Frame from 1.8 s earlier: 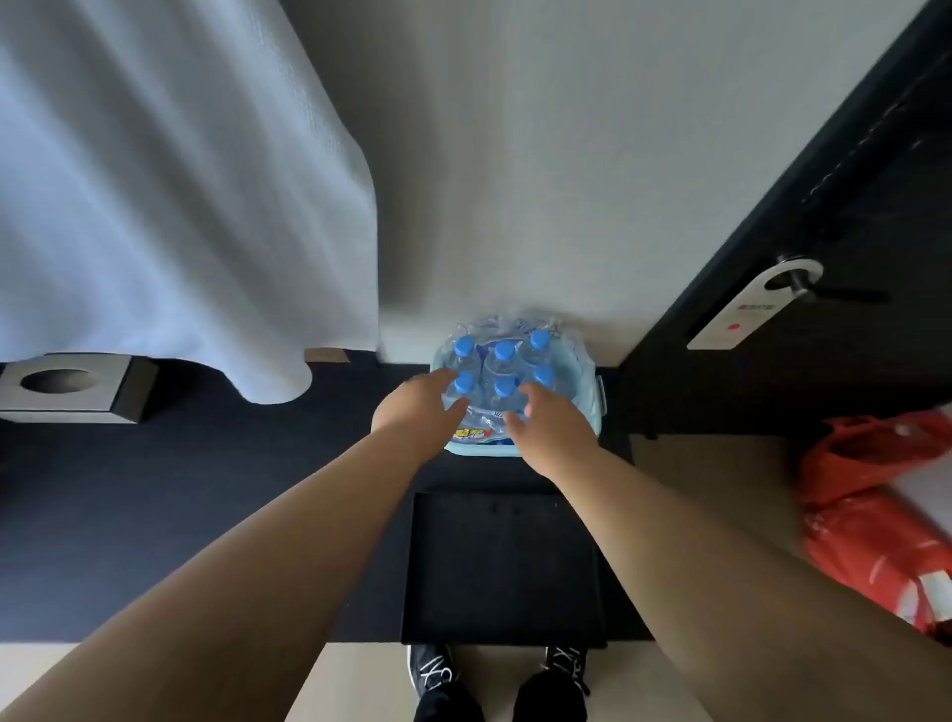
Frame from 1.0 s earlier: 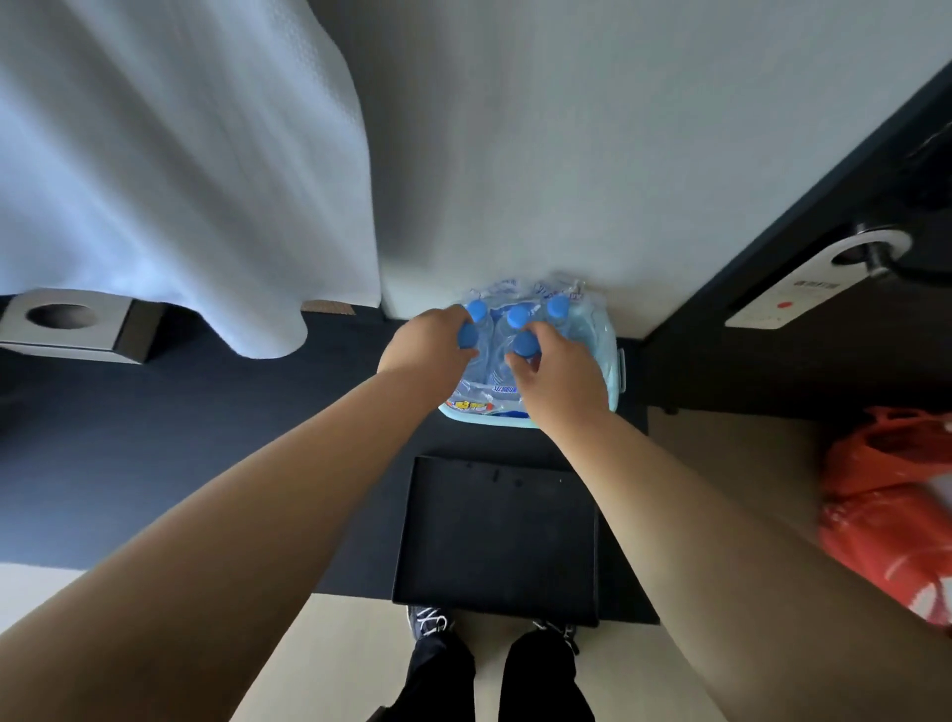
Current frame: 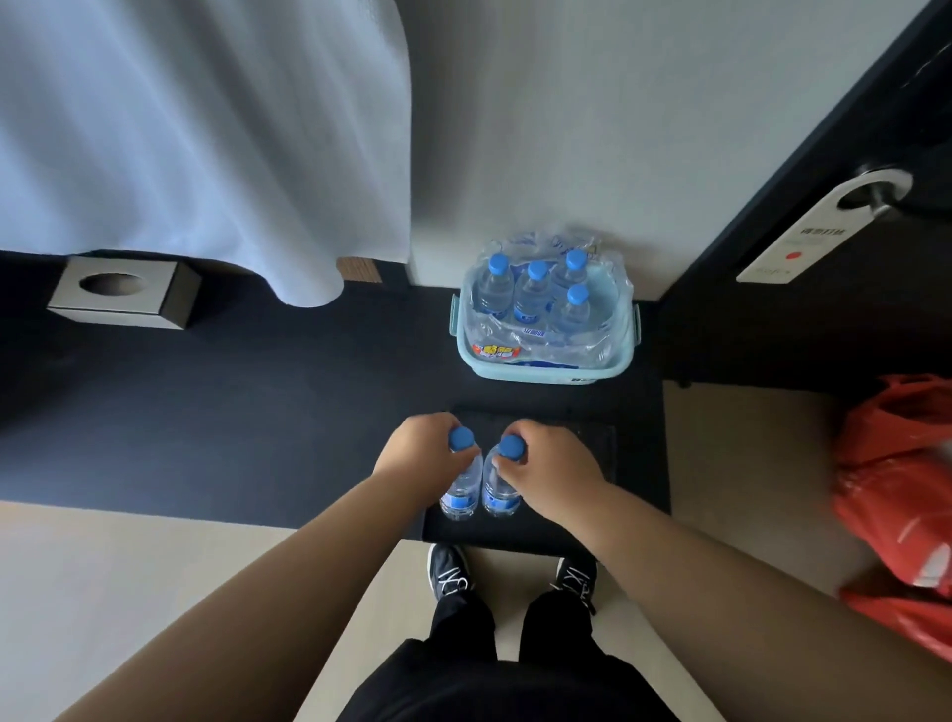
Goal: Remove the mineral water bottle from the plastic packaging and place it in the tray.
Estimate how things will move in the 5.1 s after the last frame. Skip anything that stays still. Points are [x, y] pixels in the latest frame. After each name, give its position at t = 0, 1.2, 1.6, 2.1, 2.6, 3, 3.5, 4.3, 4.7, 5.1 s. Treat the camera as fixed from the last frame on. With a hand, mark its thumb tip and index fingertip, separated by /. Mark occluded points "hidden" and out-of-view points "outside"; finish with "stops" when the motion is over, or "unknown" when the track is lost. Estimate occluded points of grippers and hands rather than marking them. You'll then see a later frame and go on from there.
blue-capped water bottle: [461, 479] [448, 457] [469, 440] stops
blue-capped water bottle: [504, 479] [485, 463] [506, 460] stops
blue-capped water bottle: [533, 295] [533, 295] [533, 295] [533, 295] [538, 300] [539, 294] [550, 304] [531, 476] [522, 472] [522, 474]
blue-capped water bottle: [571, 316] [571, 316] [571, 316] [571, 316] [562, 315] [571, 301] [602, 305] [574, 480] [563, 477] [564, 474]
left hand: [471, 450]/[460, 445] [462, 406]/[444, 421] [474, 365]/[458, 377] [534, 275]/[521, 272] [537, 287]/[535, 272] [541, 275]/[531, 264] [557, 294]/[545, 271] [538, 428]/[521, 435] [535, 410]/[511, 418] [523, 417]/[511, 431]
right hand: [497, 454]/[505, 447] [493, 416]/[506, 427] [516, 383]/[526, 395] [579, 289]/[581, 285] [566, 301]/[576, 289] [575, 287]/[584, 279] [597, 284]/[612, 261] [567, 445]/[581, 454] [554, 417]/[570, 434] [561, 418]/[570, 429]

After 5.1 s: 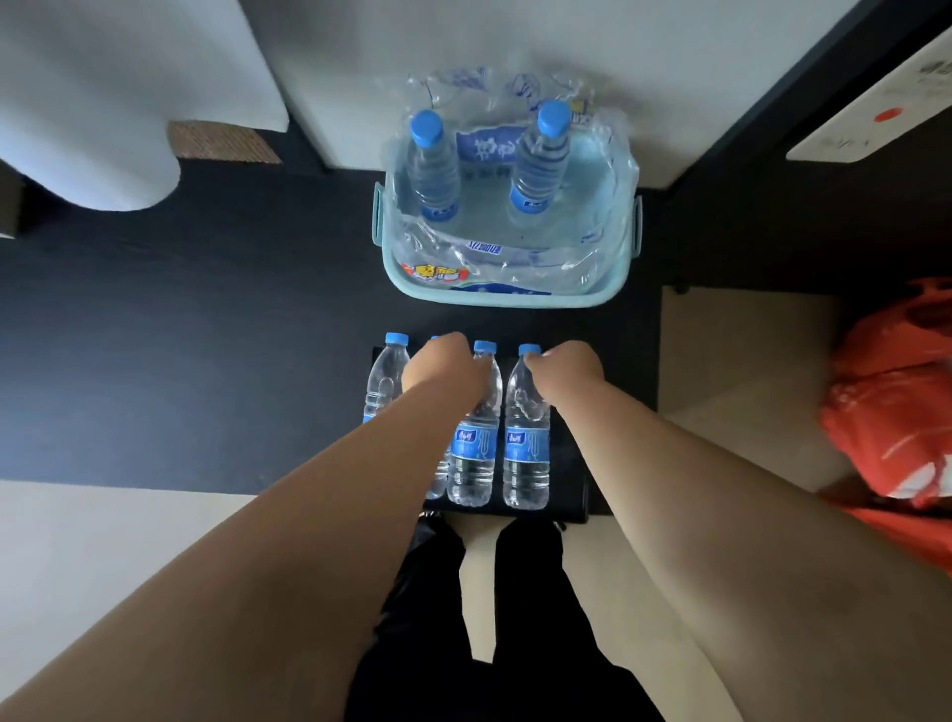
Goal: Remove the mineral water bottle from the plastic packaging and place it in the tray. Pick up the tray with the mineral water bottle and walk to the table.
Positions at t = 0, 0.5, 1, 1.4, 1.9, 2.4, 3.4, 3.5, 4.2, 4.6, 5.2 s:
blue-capped water bottle: [527, 432] [548, 453] stops
blue-capped water bottle: [433, 170] [433, 170] [438, 168] [442, 190] [457, 188] [480, 272] [454, 443] [453, 440] [457, 429] stops
blue-capped water bottle: [540, 162] [540, 162] [535, 162] [531, 187] [543, 198] [586, 278] [527, 435] stops
left hand: [478, 357]/[462, 374] [424, 297]/[413, 303] [434, 136]/[411, 106] [429, 169]/[426, 157] [472, 156]/[451, 133] [513, 221]/[486, 190] [480, 358]/[448, 370] [475, 351]/[445, 365] [385, 430]/[376, 427] [382, 439]/[360, 433] [400, 434]/[375, 448]
right hand: [528, 355]/[539, 367] [548, 310]/[557, 314] [540, 137]/[571, 114] [535, 166]/[542, 145] [550, 165]/[579, 127] [599, 213]/[635, 183] [512, 369]/[537, 379] [511, 360]/[538, 378] [590, 456]/[594, 474] [601, 444]/[615, 455] [558, 444]/[579, 461]

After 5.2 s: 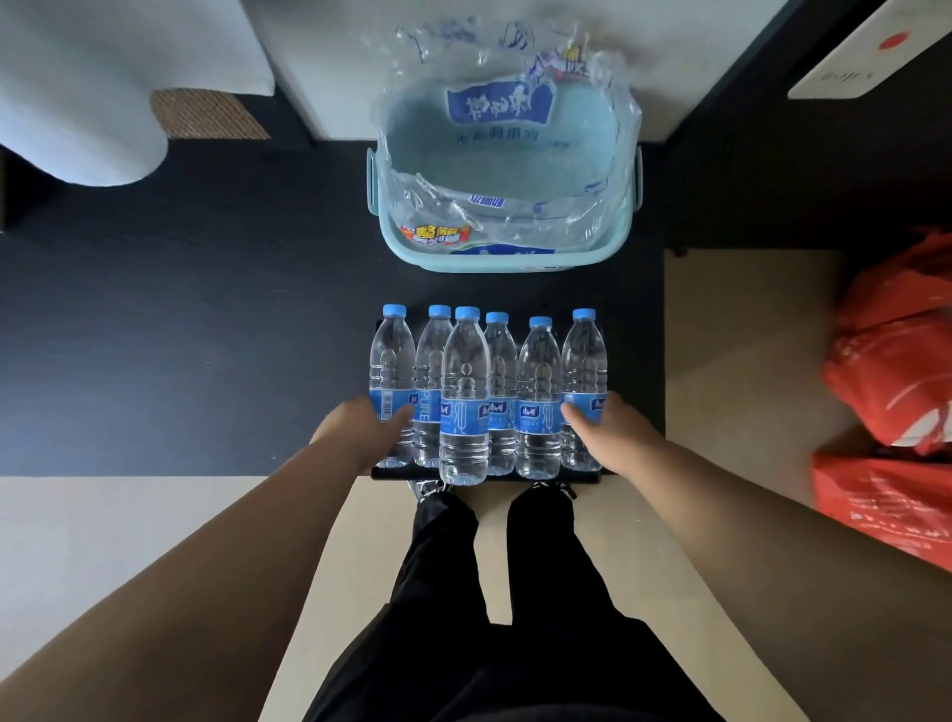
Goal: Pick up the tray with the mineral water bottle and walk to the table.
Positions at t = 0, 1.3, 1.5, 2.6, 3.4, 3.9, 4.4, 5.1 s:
blue-capped water bottle: [393, 386] [329, 403] [258, 436] outside outside outside outside outside
blue-capped water bottle: [430, 390] [396, 387] [359, 390] [130, 624] outside outside outside outside
blue-capped water bottle: [501, 397] [482, 396] [452, 397] [174, 579] outside outside outside outside
blue-capped water bottle: [585, 390] [586, 375] [568, 361] [242, 449] outside outside outside outside
blue-capped water bottle: [466, 399] [440, 379] [402, 372] [123, 589] outside outside outside outside
blue-capped water bottle: [538, 400] [529, 394] [508, 388] [241, 520] outside outside outside outside
black rectangular tray: [486, 402] [468, 405] [441, 407] [197, 579] outside outside outside outside
left hand: [409, 406]/[385, 422] [381, 395]/[347, 409] [336, 398]/[304, 415] [75, 702]/[106, 706] outside outside outside outside
right hand: [567, 406]/[589, 422] [557, 374]/[578, 391] [536, 360]/[562, 374] [230, 472]/[288, 422] outside outside outside outside

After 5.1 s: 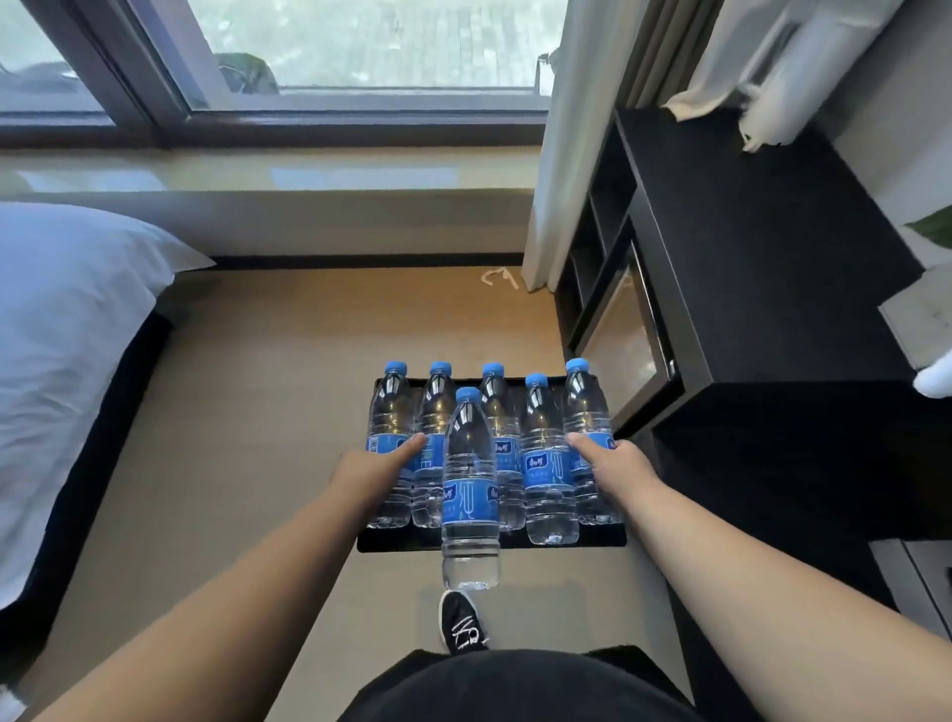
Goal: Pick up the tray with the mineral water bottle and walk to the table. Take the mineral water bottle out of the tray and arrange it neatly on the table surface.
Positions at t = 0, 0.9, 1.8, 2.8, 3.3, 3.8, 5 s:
blue-capped water bottle: [391, 441] [389, 330] [523, 191] [647, 160] [681, 160] [698, 157] [695, 162]
blue-capped water bottle: [433, 444] [427, 327] [554, 190] [666, 169] [693, 168] [706, 166] [707, 170]
blue-capped water bottle: [503, 447] [488, 327] [602, 203] [693, 199] [712, 200] stops
blue-capped water bottle: [591, 439] [562, 283] [673, 145] [754, 156] [768, 161] [763, 152] [777, 150]
blue-capped water bottle: [470, 493] [461, 372] [565, 242] [647, 221] [667, 215] [680, 210] [679, 203]
blue-capped water bottle: [546, 462] [526, 340] [628, 222] [700, 228] [711, 231] [712, 227] [713, 236]
black rectangular tray: [491, 463] [478, 349] [585, 221] [672, 208] [689, 208] [698, 205] [696, 219]
left hand: [431, 435]/[398, 463] [427, 315]/[399, 344] [557, 173]/[524, 198] [671, 156]/[640, 172] [701, 152]/[668, 170] [712, 155]/[676, 154] [699, 163]/[679, 159]
right hand: [567, 432]/[586, 451] [542, 313]/[563, 341] [651, 207]/[661, 243] [729, 222]/[716, 253] [743, 230]/[739, 266] [737, 231]/[731, 259] [743, 162]/[743, 181]

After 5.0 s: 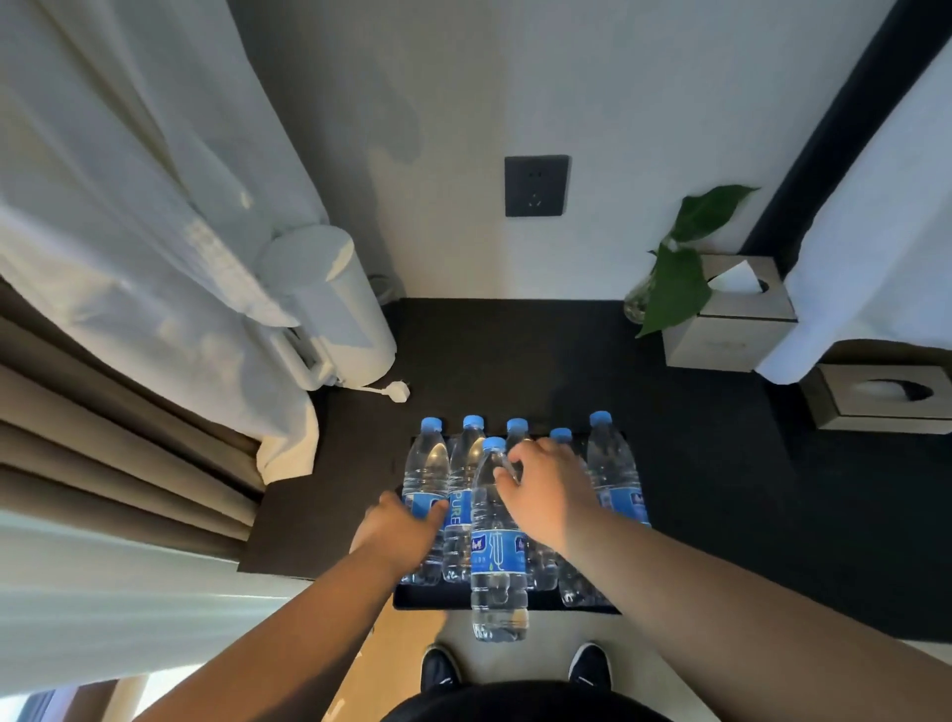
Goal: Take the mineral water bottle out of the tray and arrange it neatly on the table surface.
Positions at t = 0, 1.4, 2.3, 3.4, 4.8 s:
blue-capped water bottle: [425, 494] [416, 502] [443, 291] [450, 282] [450, 282]
blue-capped water bottle: [463, 497] [463, 497] [463, 497] [463, 497] [469, 474]
blue-capped water bottle: [530, 514] [530, 514] [530, 514] [530, 514] [522, 481]
blue-capped water bottle: [498, 545] [505, 518] [489, 290] stops
left hand: [443, 500]/[399, 506] [430, 410]/[400, 422] [437, 261]/[419, 265] [458, 370]/[437, 365] [496, 401]/[489, 405]
right hand: [498, 466]/[511, 464] [477, 418]/[505, 421] [482, 254]/[489, 252] [507, 391]/[520, 394] [508, 402]/[521, 408]

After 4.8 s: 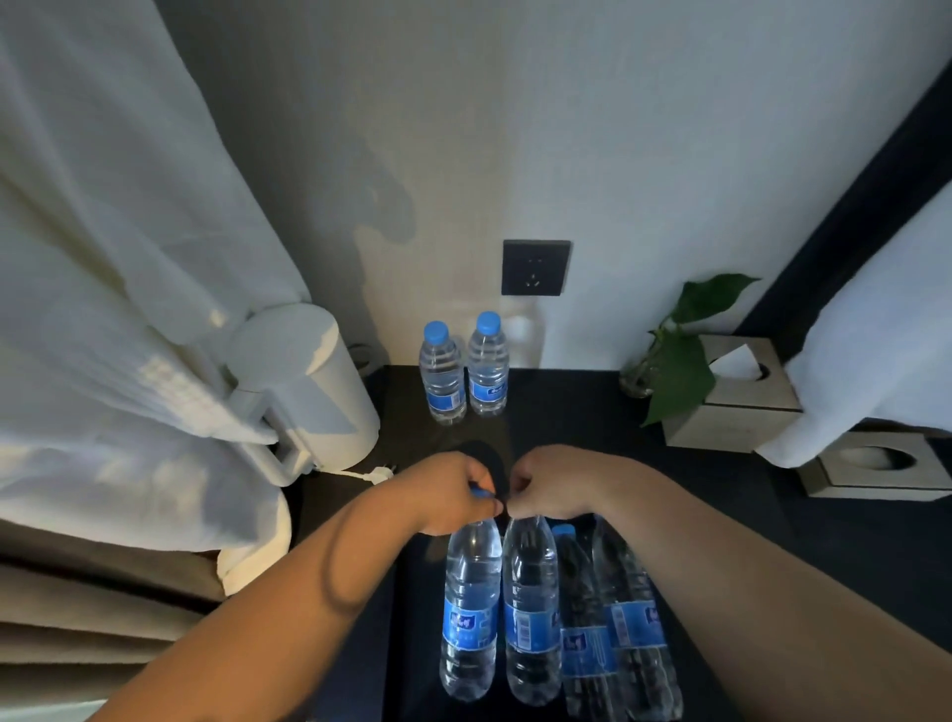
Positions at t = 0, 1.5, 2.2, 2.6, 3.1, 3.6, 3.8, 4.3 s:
blue-capped water bottle: [472, 603] [429, 410] [435, 405] stops
blue-capped water bottle: [531, 607] [532, 360] stops
blue-capped water bottle: [637, 621] [637, 621] [644, 609] [645, 618] [599, 570] [543, 443] [531, 420] [527, 405]
blue-capped water bottle: [585, 636] [585, 636] [579, 612] [577, 618] [540, 611] [492, 457] [492, 435] [485, 423]
left hand: [499, 508]/[490, 510] [446, 435]/[419, 412] [580, 514]/[551, 518] [573, 509]/[551, 529] [538, 503]/[504, 520] [505, 399]/[483, 404] [504, 392]/[491, 383] [484, 341]/[463, 341]
right hand: [512, 509]/[525, 512] [548, 419]/[563, 385] [598, 503]/[626, 510] [588, 516]/[612, 528] [554, 484]/[581, 489] [530, 394]/[551, 395] [530, 386]/[544, 388] [511, 342]/[537, 347]

